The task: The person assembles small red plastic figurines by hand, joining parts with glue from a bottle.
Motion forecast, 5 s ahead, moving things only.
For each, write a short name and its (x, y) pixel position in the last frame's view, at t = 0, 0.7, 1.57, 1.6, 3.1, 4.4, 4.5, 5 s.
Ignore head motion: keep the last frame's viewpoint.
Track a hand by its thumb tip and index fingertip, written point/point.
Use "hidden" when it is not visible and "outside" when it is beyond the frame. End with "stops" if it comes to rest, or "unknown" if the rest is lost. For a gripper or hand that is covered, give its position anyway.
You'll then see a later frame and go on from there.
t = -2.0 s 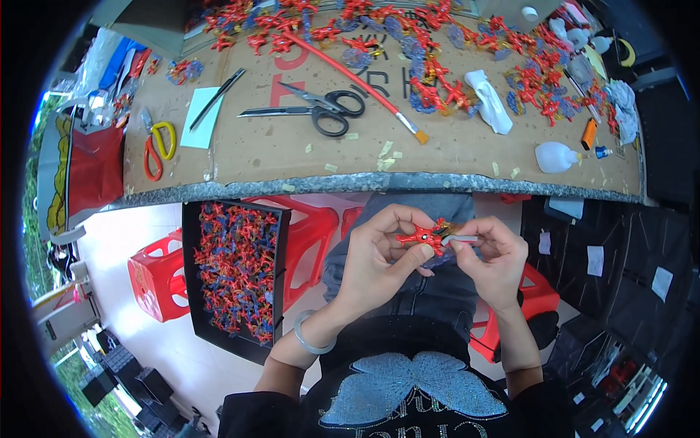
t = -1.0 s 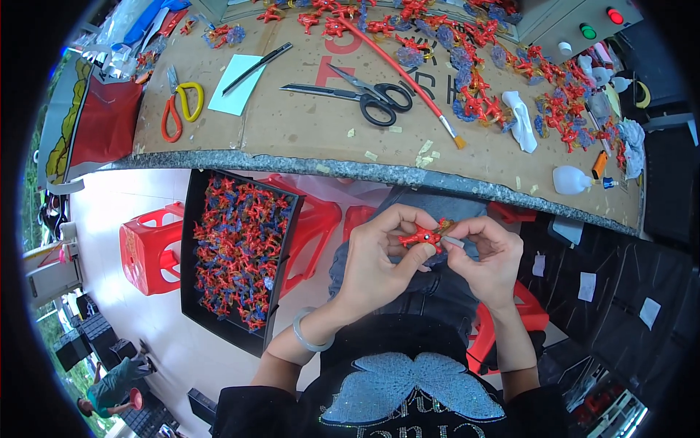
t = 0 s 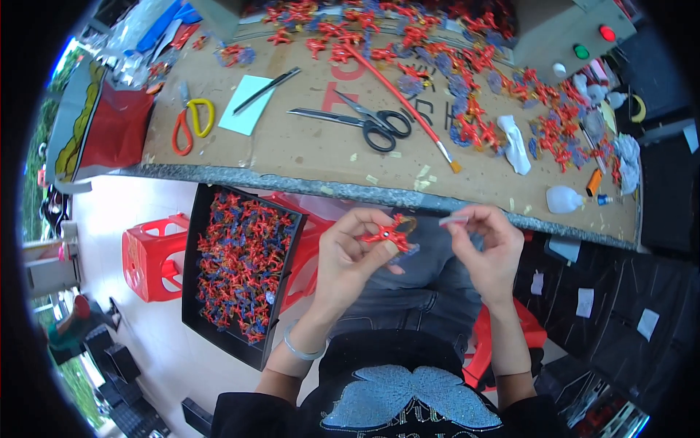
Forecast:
red figurine with translucent blue base: (390, 235) (297, 234) (330, 227) (333, 226) (355, 237) (368, 253) (358, 254) (297, 239)
small red triangular sandpaper piece: (453, 220) (284, 127) stops
long red paintbrush: (402, 101) (402, 101) (503, 133) (528, 146) (478, 236) (424, 241) (415, 243) (386, 85)
left hand: (398, 248)/(394, 224) (301, 237)/(293, 219) (333, 232)/(328, 212) (337, 232)/(331, 211) (361, 244)/(356, 221) (366, 260)/(349, 212) (356, 255)/(347, 207) (287, 241)/(296, 206)
right hand: (445, 232)/(448, 220) (310, 113)/(321, 109) (459, 142)/(457, 133) (460, 154)/(461, 142) (401, 246)/(407, 237) (368, 236)/(379, 230) (360, 233)/(369, 229) (394, 113)/(419, 115)

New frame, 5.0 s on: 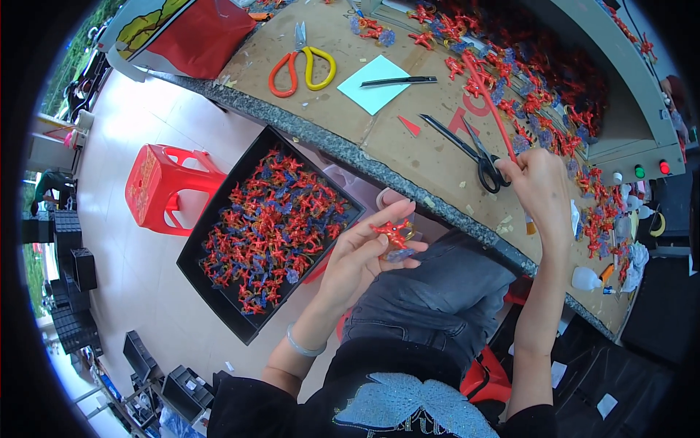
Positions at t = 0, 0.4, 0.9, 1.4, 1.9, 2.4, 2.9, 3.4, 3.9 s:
red figurine with translucent blue base: (397, 235) (397, 234) (419, 250) (439, 265) stops
slim black utility knife: (450, 136) (449, 131) (544, 133) (481, 265) stops
left hand: (388, 233)/(405, 204) (391, 235)/(411, 218) (414, 248)/(427, 245) (434, 258)/(447, 240) (436, 256)/(447, 240) (435, 255)/(447, 241) (436, 259)/(447, 239) (435, 255)/(445, 237) (440, 253)/(448, 237)
right hand: (509, 164)/(525, 174) (459, 143)/(467, 130) (533, 136)/(522, 126) (484, 273)/(483, 258) (486, 278)/(483, 260) (484, 277)/(481, 259) (484, 279)/(480, 261) (479, 278)/(477, 261) (483, 277)/(484, 259)

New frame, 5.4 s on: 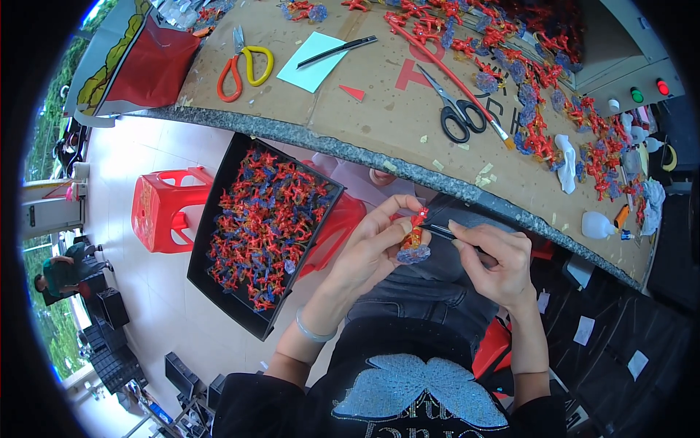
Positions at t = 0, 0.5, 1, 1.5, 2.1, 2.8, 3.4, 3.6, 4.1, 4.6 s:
red figurine with translucent blue base: (415, 235) (417, 232) (415, 222) (419, 223) (421, 230) (426, 231) (428, 230) (428, 229) (423, 226) (429, 222)
slim black utility knife: (458, 238) (458, 235) (475, 233) (461, 228) (462, 230) (466, 234) (469, 233) (470, 232) (472, 227) hidden
left hand: (406, 224)/(417, 204) (409, 220)/(414, 201) (409, 213)/(415, 191) (410, 214)/(416, 193) (415, 214)/(423, 197) (420, 215)/(431, 201) (423, 217)/(431, 201) (422, 217)/(431, 200) (416, 214)/(428, 196) (419, 210)/(424, 196)
right hand: (468, 245)/(458, 225) (467, 242)/(457, 221) (475, 238)/(471, 218) (466, 236)/(462, 218) (473, 239)/(464, 220) (477, 241)/(468, 223) (476, 238)/(469, 219) (475, 238)/(468, 220) (479, 236)/(476, 217) unknown

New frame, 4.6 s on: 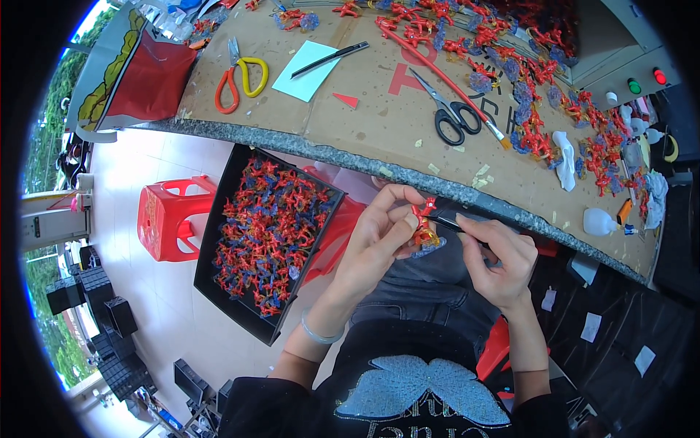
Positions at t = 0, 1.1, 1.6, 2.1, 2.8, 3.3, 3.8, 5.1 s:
red figurine with translucent blue base: (425, 227) (425, 237) (429, 239) (428, 238) (433, 229) (433, 239) (441, 246) (436, 244)
left hand: (415, 215)/(419, 200) (420, 222)/(431, 203) (423, 226)/(437, 207) (419, 225)/(436, 205) (424, 215)/(428, 203) (429, 225)/(431, 209) (440, 233)/(444, 212) (431, 231)/(441, 211)

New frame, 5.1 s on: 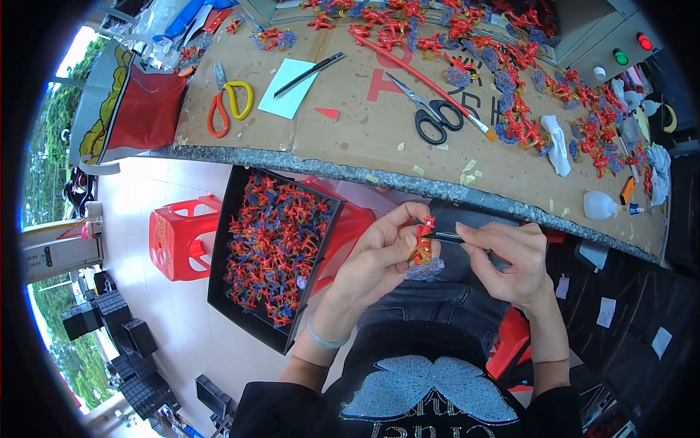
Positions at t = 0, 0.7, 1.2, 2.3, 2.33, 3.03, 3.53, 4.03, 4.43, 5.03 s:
red figurine with translucent blue base: (423, 245) (430, 249) (420, 242) (423, 244) (422, 244) (403, 248) (422, 243) (451, 239) (442, 233) (439, 234)
slim black utility knife: (466, 241) (472, 242) (465, 236) (468, 237) (467, 237) (488, 224) (446, 218) (471, 205) (488, 232) (482, 236)
left hand: (416, 233)/(427, 212) (424, 241)/(436, 218) (412, 235)/(425, 208) (418, 243)/(432, 212) (418, 244)/(431, 213) (408, 206)/(422, 210) (419, 204)/(433, 206) (439, 229)/(450, 220) (430, 228)/(446, 220) (426, 229)/(439, 219)
right hand: (477, 246)/(467, 230) (479, 248)/(468, 231) (476, 240)/(467, 224) (479, 243)/(468, 227) (479, 244)/(469, 227) (491, 231)/(486, 208) (434, 234)/(432, 218) (459, 216)/(450, 208) (482, 233)/(484, 224) (478, 239)/(478, 227)

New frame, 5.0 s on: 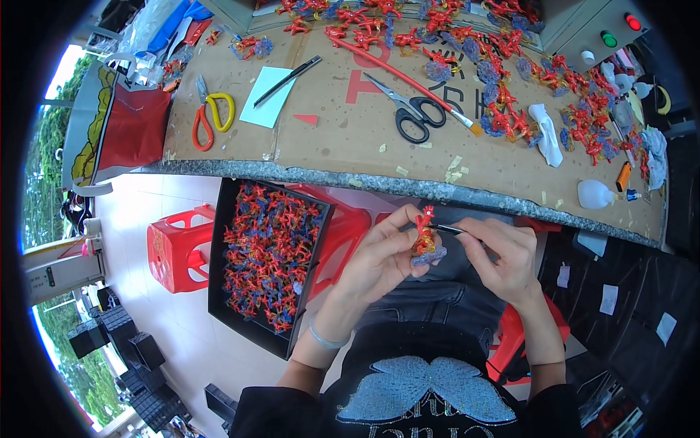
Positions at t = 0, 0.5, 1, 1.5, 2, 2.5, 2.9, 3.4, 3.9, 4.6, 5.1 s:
red figurine with translucent blue base: (425, 235) (426, 246) (427, 246) (432, 244) (433, 236) (433, 232) (436, 244) (442, 249) (438, 240) stops
slim black utility knife: (470, 234) (470, 242) (468, 242) (472, 240) (481, 236) (474, 233) (478, 241) (483, 244) (485, 241) (479, 237) (479, 237)
left hand: (411, 232)/(425, 219) (410, 240)/(428, 227) (416, 241)/(422, 231) (422, 236)/(426, 229) (423, 226)/(426, 223) (421, 224)/(425, 221) (422, 238)/(429, 228) (430, 242)/(437, 232) (425, 236)/(431, 226) stops
right hand: (467, 237)/(466, 226) (468, 247)/(467, 230) (467, 248)/(464, 233) (471, 245)/(467, 230) (478, 240)/(477, 223) (472, 238)/(471, 221) (479, 242)/(476, 229) (483, 248)/(477, 235) (482, 242)/(481, 228) stops

